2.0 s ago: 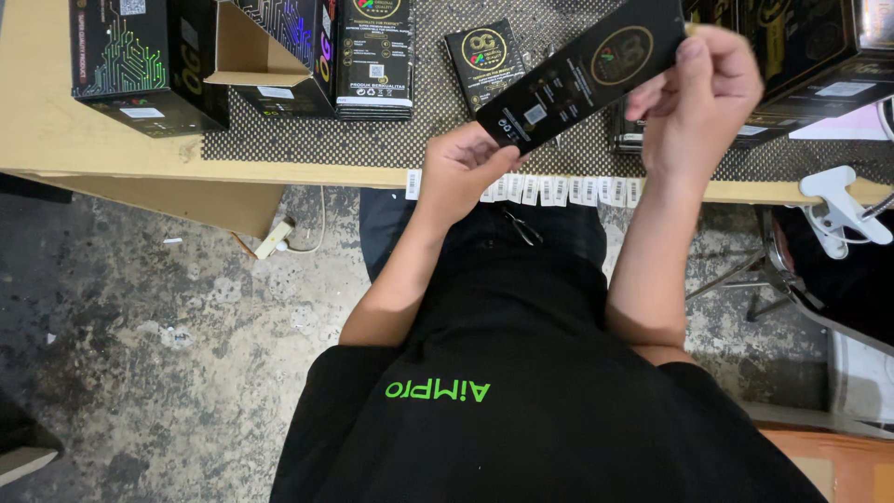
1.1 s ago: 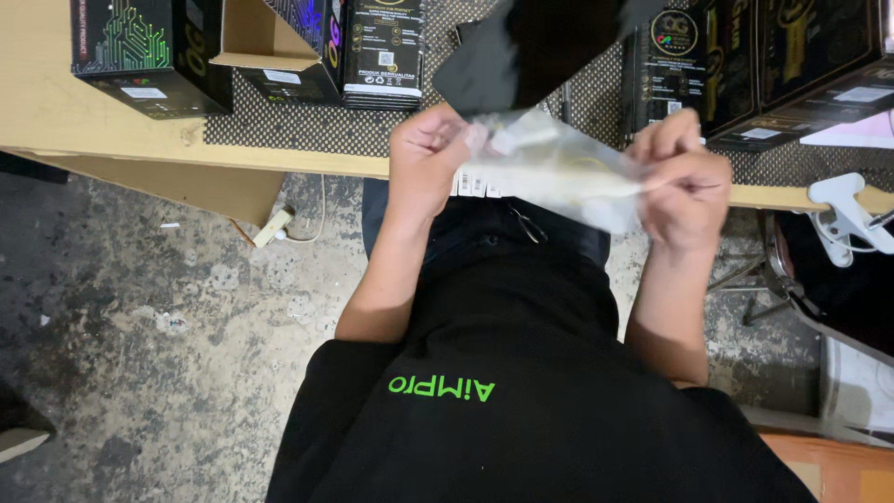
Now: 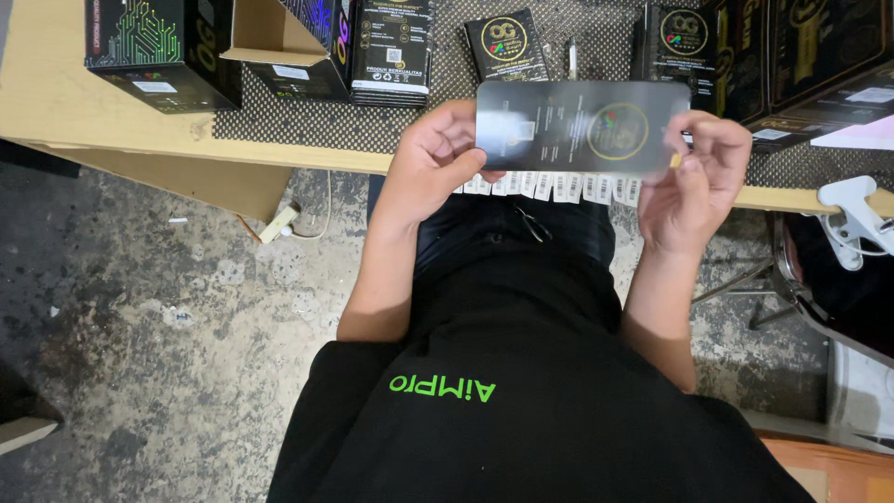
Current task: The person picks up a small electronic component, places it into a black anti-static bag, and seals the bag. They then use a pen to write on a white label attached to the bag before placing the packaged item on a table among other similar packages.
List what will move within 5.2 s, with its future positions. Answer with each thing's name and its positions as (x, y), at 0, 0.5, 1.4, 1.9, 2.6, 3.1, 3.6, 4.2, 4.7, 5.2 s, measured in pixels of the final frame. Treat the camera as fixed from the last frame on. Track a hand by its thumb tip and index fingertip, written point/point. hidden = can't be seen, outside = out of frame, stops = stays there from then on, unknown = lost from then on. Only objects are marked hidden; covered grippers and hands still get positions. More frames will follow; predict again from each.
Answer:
phone display panel with printed film: (581, 127) (565, 152) (568, 155) (594, 171) (574, 63) (586, 69) (574, 61) (568, 74) (563, 74) (554, 67)
left hand: (487, 153)/(495, 113) (474, 157)/(494, 109) (486, 135)/(500, 129) (510, 155)/(524, 157) (523, 140)/(511, 111) (521, 140)/(507, 111) (538, 152)/(521, 131) (539, 159)/(528, 142) (534, 161)/(521, 145) (548, 157)/(533, 139)
right hand: (686, 156)/(703, 131) (654, 189)/(655, 180) (675, 138)/(667, 141) (719, 165)/(714, 168) (541, 212)/(541, 134) (701, 56)/(688, 14) (549, 137)/(555, 122) (557, 138)/(556, 141) (565, 129)/(561, 141) (551, 132)/(552, 127)

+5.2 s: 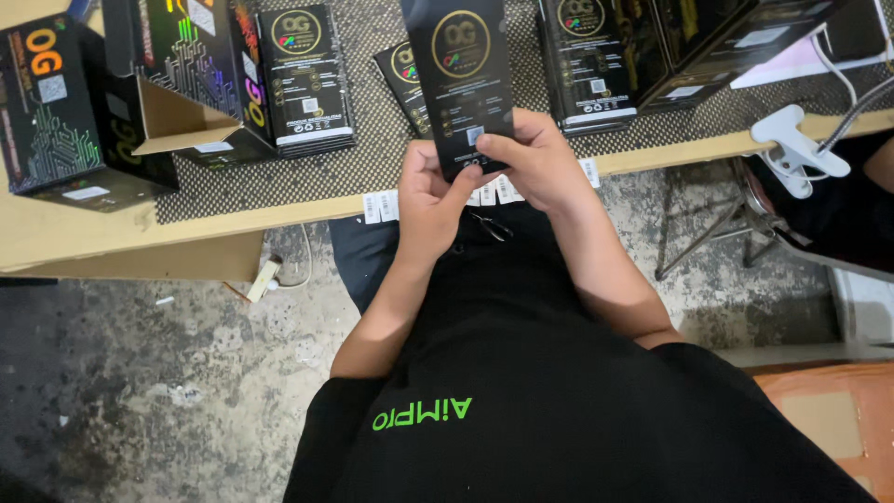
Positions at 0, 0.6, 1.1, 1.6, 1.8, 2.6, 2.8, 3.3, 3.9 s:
phone display panel with printed film: (461, 78) (485, 84) (504, 104) (487, 160) (490, 157) (422, 96) (417, 106) (427, 116) (495, 109)
white barcode sticker: hidden hidden hidden hidden hidden (561, 180) (587, 173) (619, 155) (478, 147)
left hand: (477, 165)/(459, 151) (484, 177)/(464, 168) (492, 189)/(471, 181) (461, 107)/(473, 76) (422, 105)/(451, 59) (436, 162)/(434, 95) (431, 167)/(434, 95) (447, 199)/(451, 103) (488, 218)/(484, 142)
right hand: (480, 138)/(479, 133) (525, 102)/(485, 88) (520, 97)/(504, 71) (500, 154)/(488, 126) (504, 150)/(498, 133) (577, 197)/(561, 166) (613, 196)/(588, 184) (645, 181)/(621, 180) (467, 144)/(480, 126)

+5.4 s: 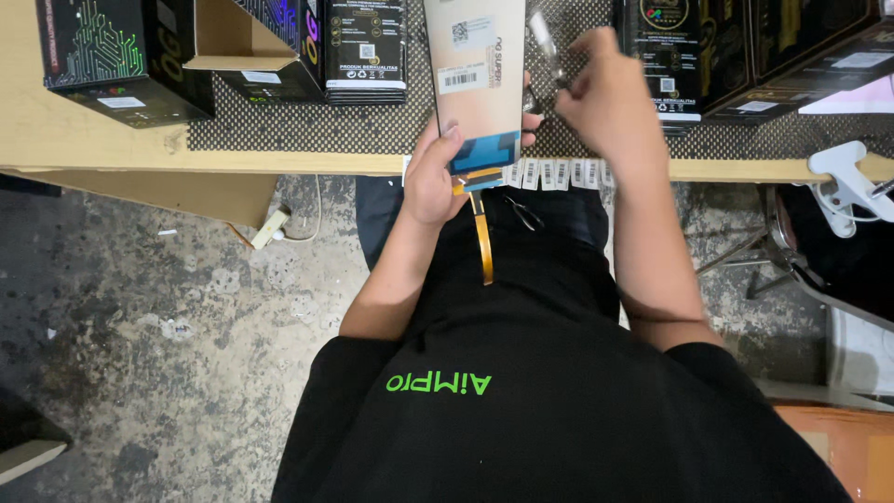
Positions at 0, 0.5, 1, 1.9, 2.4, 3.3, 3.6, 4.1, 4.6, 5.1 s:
phone display panel with printed film: (476, 73) (544, 96) (553, 108) (557, 111) (556, 107) (563, 54) (668, 82) (743, 75) (758, 81) (703, 90)
black OG packaging sleeve: (478, 69) (478, 69) (478, 69) (478, 69) (478, 69) (478, 69) (478, 69) (494, 75) (507, 107) (570, 152)
black ballpoint pen: (549, 50) (672, 140) (681, 157) (689, 162) (694, 152) (601, 80) (573, 59) stops
white barcode sticker: (462, 77) (524, 115) (532, 129) (536, 132) (533, 128) hidden hidden hidden hidden hidden
left hand: (465, 127)/(495, 78) (506, 164)/(522, 123) (518, 183)/(545, 139) (524, 187)/(554, 146) (521, 181)/(545, 138) (544, 142)/(551, 51) (603, 198)/(607, 85) (517, 121)/(491, 126) (522, 144)/(498, 40) (561, 199)/(588, 89)
right hand: (575, 103)/(573, 57) (563, 131)/(579, 133) (566, 149)/(582, 141) (571, 150)/(593, 146) (569, 149)/(595, 150) (582, 159)/(582, 79) (657, 123)/(661, 105) (718, 121)/(736, 82) (733, 133)/(765, 84) (669, 143)/(689, 101)

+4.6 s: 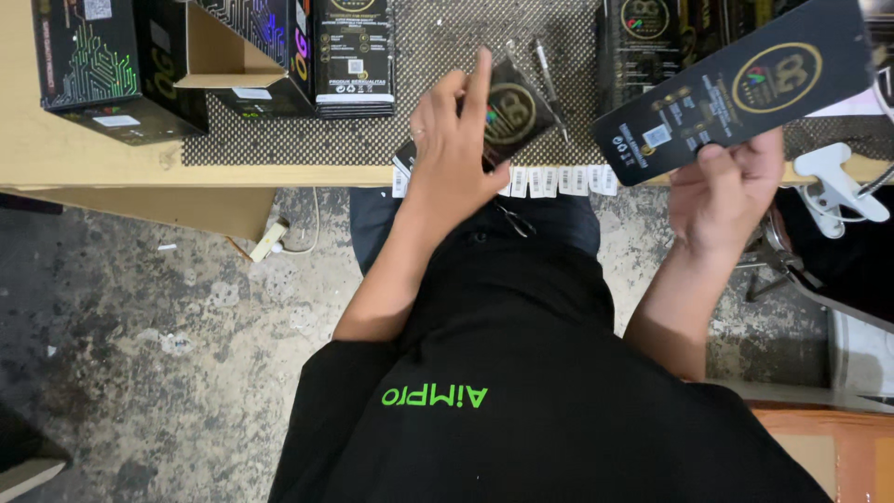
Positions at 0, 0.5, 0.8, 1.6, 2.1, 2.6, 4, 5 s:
phone display panel with printed film: (733, 92) (681, 102) (630, 104) hidden hidden hidden hidden hidden
black OG packaging sleeve: (489, 123) (548, 165) (575, 147) (648, 58) (649, 51) (645, 58) stops
black OG packaging sleeve: (353, 45) (353, 45) (353, 45) (353, 45) (353, 45) (353, 51) (531, 170) (480, 73)
left hand: (510, 156)/(481, 59) (549, 210)/(568, 104) (579, 182)/(585, 76) (594, 136)/(580, 51) (627, 136)/(625, 85) (392, 110)/(385, 90) (502, 208)/(480, 140) (457, 138)/(475, 105)
right hand: (712, 143)/(741, 95) (651, 153)/(669, 112) (649, 159)/(647, 100) (662, 120)/(692, 74) (654, 132)/(669, 92) (625, 156)/(618, 129) (606, 184)/(586, 184) (795, 196)/(770, 209)

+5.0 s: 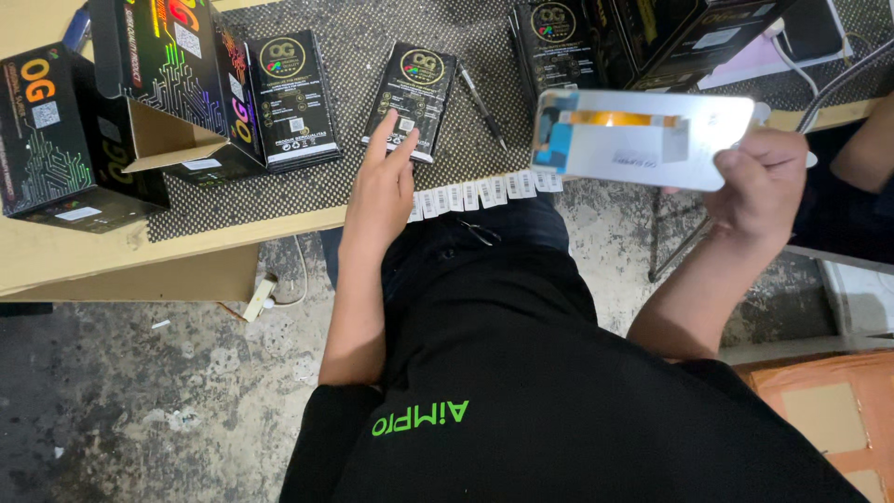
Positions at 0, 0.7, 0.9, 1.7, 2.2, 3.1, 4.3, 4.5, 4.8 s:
black OG packaging sleeve: (411, 101) (347, 135) stops
phone display panel with orange flex cable: (643, 138) (532, 169) (476, 116) (392, 118) (394, 111) (364, 112) (410, 109) (412, 103) (424, 97)
left hand: (405, 163)/(415, 130) (499, 206)/(527, 175) (451, 181)/(463, 131) (401, 203)/(392, 110) (416, 196)/(387, 110) (394, 160)/(377, 89) (445, 168)/(428, 98) (442, 192)/(428, 101) (468, 172)/(444, 110)
right hand: (718, 155)/(702, 172) (581, 103)/(565, 104) (556, 116)/(514, 141) (429, 194)/(460, 220) (427, 206)/(435, 216) (437, 231)/(442, 230) (452, 186)/(456, 177) (461, 148)/(461, 118) (434, 148)/(430, 114)

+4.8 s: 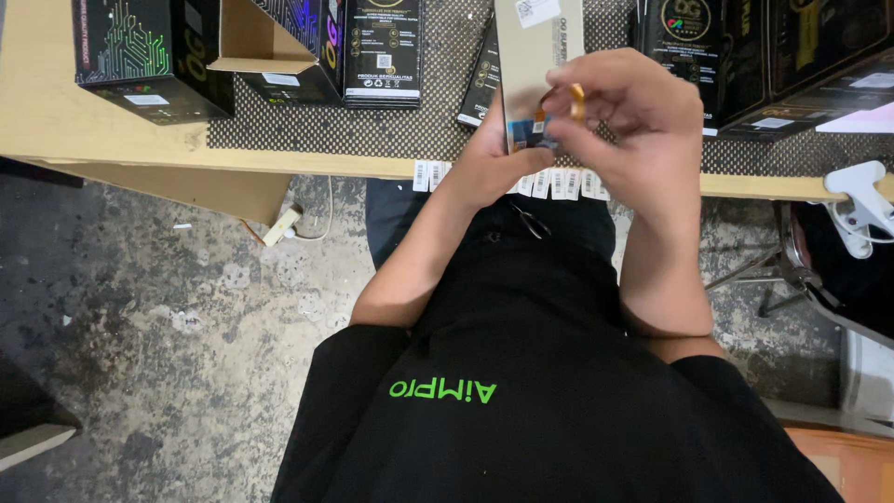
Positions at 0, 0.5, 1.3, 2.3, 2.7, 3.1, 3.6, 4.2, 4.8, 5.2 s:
phone display panel with orange flex cable: (542, 59) (558, 63) (524, 49) (655, 158) (616, 109) (599, 78) (605, 83) (632, 71) (532, 175) (554, 154)
left hand: (556, 152)/(549, 78) (556, 170)/(557, 91) (546, 117)/(524, 49) (597, 245)/(619, 108) (583, 198)/(572, 65) (572, 158)/(566, 57) (573, 166)/(580, 71) (598, 186)/(631, 162) (517, 126)/(532, 104) (546, 139)/(552, 105)
right hand: (544, 118)/(557, 78) (523, 163)/(538, 106) (515, 133)/(581, 51) (775, 75)/(689, 52) (709, 38)/(693, 12) (615, 76)/outside (599, 94)/(671, 6) (641, 66)/(625, 15) (527, 174)/(519, 74) (541, 140)/(545, 64)

